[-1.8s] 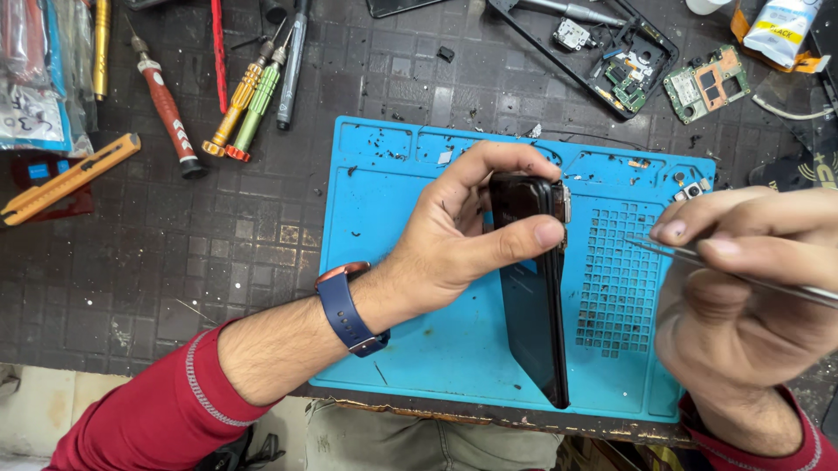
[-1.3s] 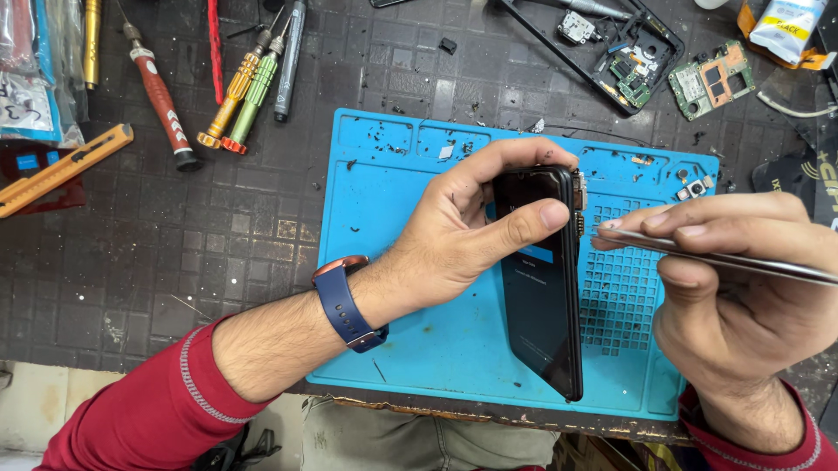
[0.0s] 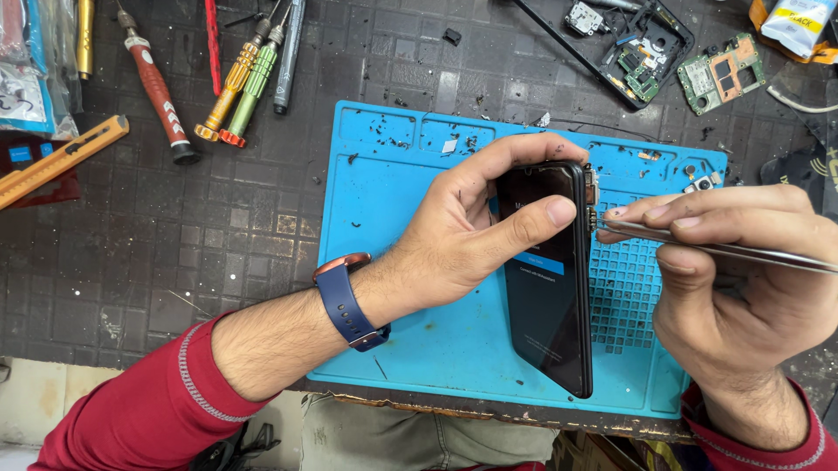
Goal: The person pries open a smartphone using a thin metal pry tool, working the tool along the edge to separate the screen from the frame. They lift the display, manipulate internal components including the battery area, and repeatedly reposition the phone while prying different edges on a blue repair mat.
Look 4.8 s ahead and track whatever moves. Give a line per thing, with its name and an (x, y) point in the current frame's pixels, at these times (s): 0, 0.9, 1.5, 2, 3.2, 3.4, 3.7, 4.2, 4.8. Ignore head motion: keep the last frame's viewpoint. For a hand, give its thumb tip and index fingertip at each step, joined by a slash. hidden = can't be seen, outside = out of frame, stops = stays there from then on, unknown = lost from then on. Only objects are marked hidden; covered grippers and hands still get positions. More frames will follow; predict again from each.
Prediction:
black smartphone with exposed back: (547, 277) (548, 277) (549, 276) (549, 277) (550, 274) (550, 276) (546, 276) (535, 281) (487, 283)
metal tweezers (pry tool): (727, 250) (721, 250) (723, 248) (720, 246) (734, 224) (733, 224) (733, 223) (743, 229) (588, 239)
left hand: (558, 213)/(569, 162) (559, 215)/(568, 163) (559, 217)/(570, 164) (560, 217)/(571, 164) (558, 214)/(573, 165) (558, 215)/(570, 165) (556, 215)/(567, 165) (525, 195)/(542, 163) (520, 210)/(538, 183)
right hand: (670, 249)/(704, 226) (667, 253)/(699, 226) (680, 245)/(706, 224) (680, 249)/(708, 225) (730, 238)/(730, 214) (729, 242)/(730, 213) (732, 238)/(729, 214) (716, 248)/(716, 219) (551, 248)/(557, 230)

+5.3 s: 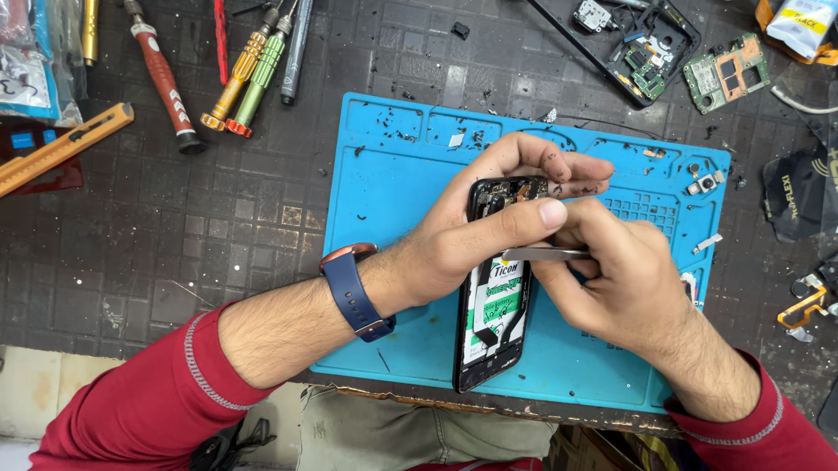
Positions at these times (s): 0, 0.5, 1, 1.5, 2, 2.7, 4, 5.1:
black smartphone with exposed back: (498, 284) (498, 286) (499, 286) (500, 286) (502, 291) (503, 292) (509, 296) (513, 299)
metal tweezers (pry tool): (576, 255) (578, 269) (564, 270) (594, 265) (580, 295) (582, 288) (584, 285) (576, 288)
left hand: (544, 209)/(557, 187) (545, 209)/(559, 191) (549, 209)/(557, 193) (548, 210)/(554, 193) (550, 219)/(550, 198) (549, 224)/(549, 196) (541, 219)/(546, 188) (534, 208)/(537, 184)
right hand: (535, 255)/(552, 228) (543, 265)/(547, 232) (535, 267)/(555, 244) (556, 245)/(577, 217) (545, 272)/(541, 240) (546, 266)/(556, 243) (550, 271)/(548, 243) (554, 271)/(541, 240)

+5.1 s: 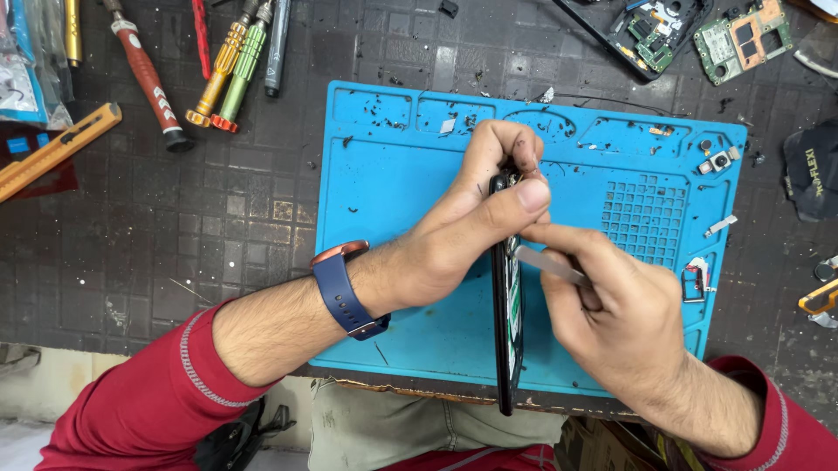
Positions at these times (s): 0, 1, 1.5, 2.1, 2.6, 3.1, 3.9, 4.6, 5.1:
black smartphone with exposed back: (507, 290) (535, 289) (524, 290) (539, 294) (537, 292) (551, 286) stops
metal tweezers (pry tool): (576, 277) (734, 242) (730, 226) (722, 263) (735, 253) (733, 245) (729, 244) stops
left hand: (526, 196)/(531, 169) (562, 207)/(566, 184) (543, 188)/(568, 168) (558, 206)/(550, 162) (561, 216)/(574, 176) (569, 222)/(579, 173) (572, 224)/(577, 177) stops
right hand: (553, 260)/(539, 228) (658, 237)/(682, 217) (712, 246)/(698, 216) (708, 280)/(717, 240) (725, 270)/(736, 229) (724, 253)/(732, 223) (716, 248)/(727, 223) (715, 233)/(729, 226) (717, 233)/(723, 229)

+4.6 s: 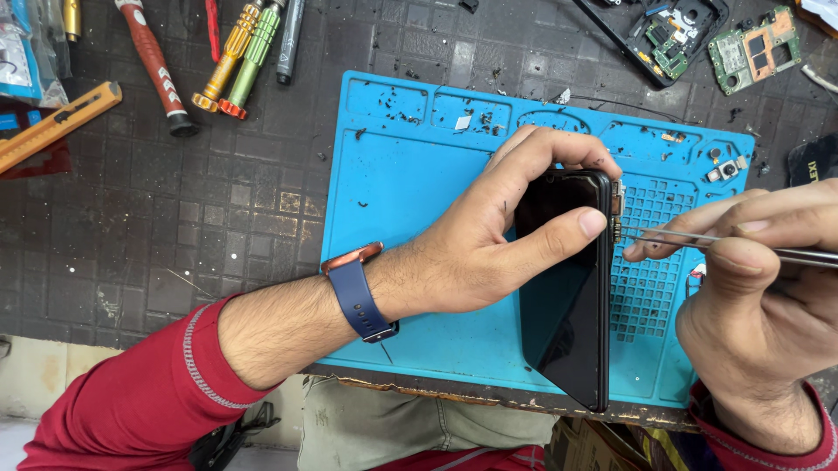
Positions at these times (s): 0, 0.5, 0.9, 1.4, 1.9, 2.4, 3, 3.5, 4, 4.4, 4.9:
metal tweezers (pry tool): (744, 249) (744, 249) (744, 248) (742, 250) (741, 251) (740, 252) (735, 268) (736, 267) (742, 269) (761, 279) (788, 285)
right hand: (736, 239)/(746, 233) (738, 240)/(739, 236) (738, 240)/(739, 236) (733, 243)/(739, 236) (733, 248)/(740, 237) (731, 250)/(741, 235) (716, 277)/(741, 246) (715, 274)/(736, 247) (720, 271)/(742, 247) (702, 259)/(746, 244) (698, 265)/(754, 244)

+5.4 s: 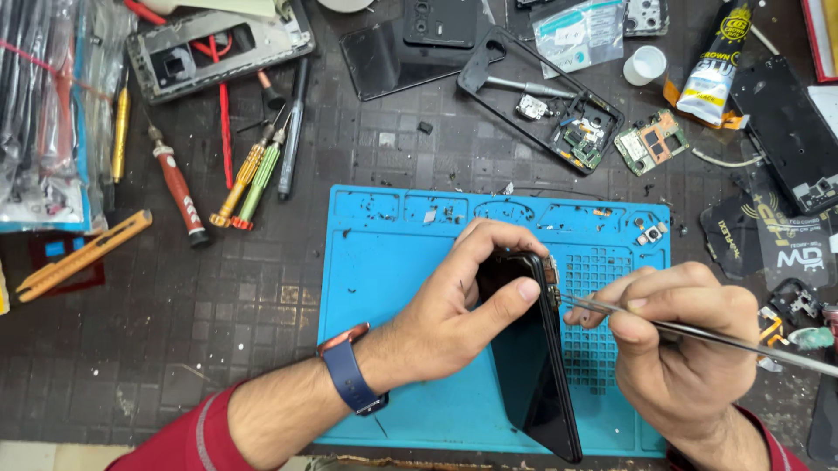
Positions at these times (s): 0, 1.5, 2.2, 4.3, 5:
metal tweezers (pry tool): (700, 336) (597, 369) (594, 376) (589, 368) (590, 369)
right hand: (618, 322)/(649, 302) (580, 319)/(597, 340) (577, 318)/(591, 341) stops

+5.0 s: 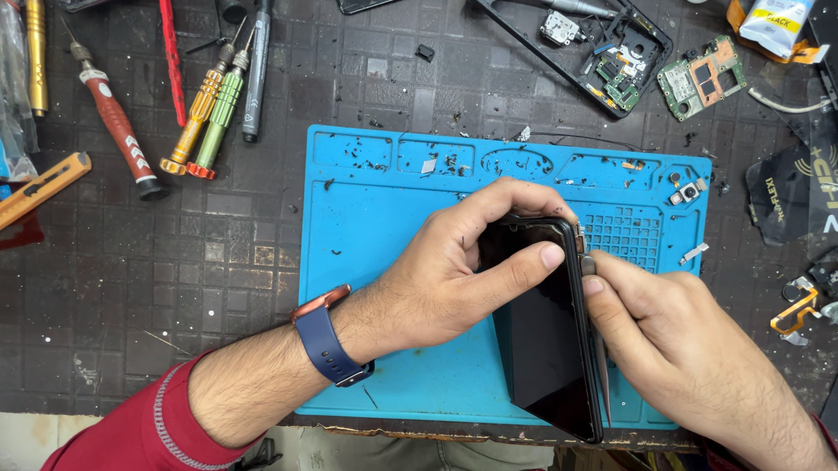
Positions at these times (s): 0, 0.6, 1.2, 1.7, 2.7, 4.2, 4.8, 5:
black smartphone with exposed back: (546, 327) (546, 326) (544, 327) (515, 342) (489, 338) (494, 347) (525, 353) (529, 356)
metal tweezers (pry tool): (600, 340) (599, 338) (610, 291) (609, 323) (574, 315) hidden (618, 241) (644, 265)
left hand: (551, 258)/(565, 221) (550, 256)/(564, 222) (549, 257)/(564, 221) (519, 270)/(511, 250) (466, 269)/(495, 225) (473, 269)/(487, 241) (543, 277)/(521, 247) (535, 279)/(533, 245)
right hand: (589, 290)/(598, 306) (588, 286)/(601, 306) (621, 262)/(600, 277) (600, 276)/(579, 262) (558, 313)/(539, 288) (567, 301)/(537, 267) (623, 265)/(632, 220) (636, 283)/(647, 260)

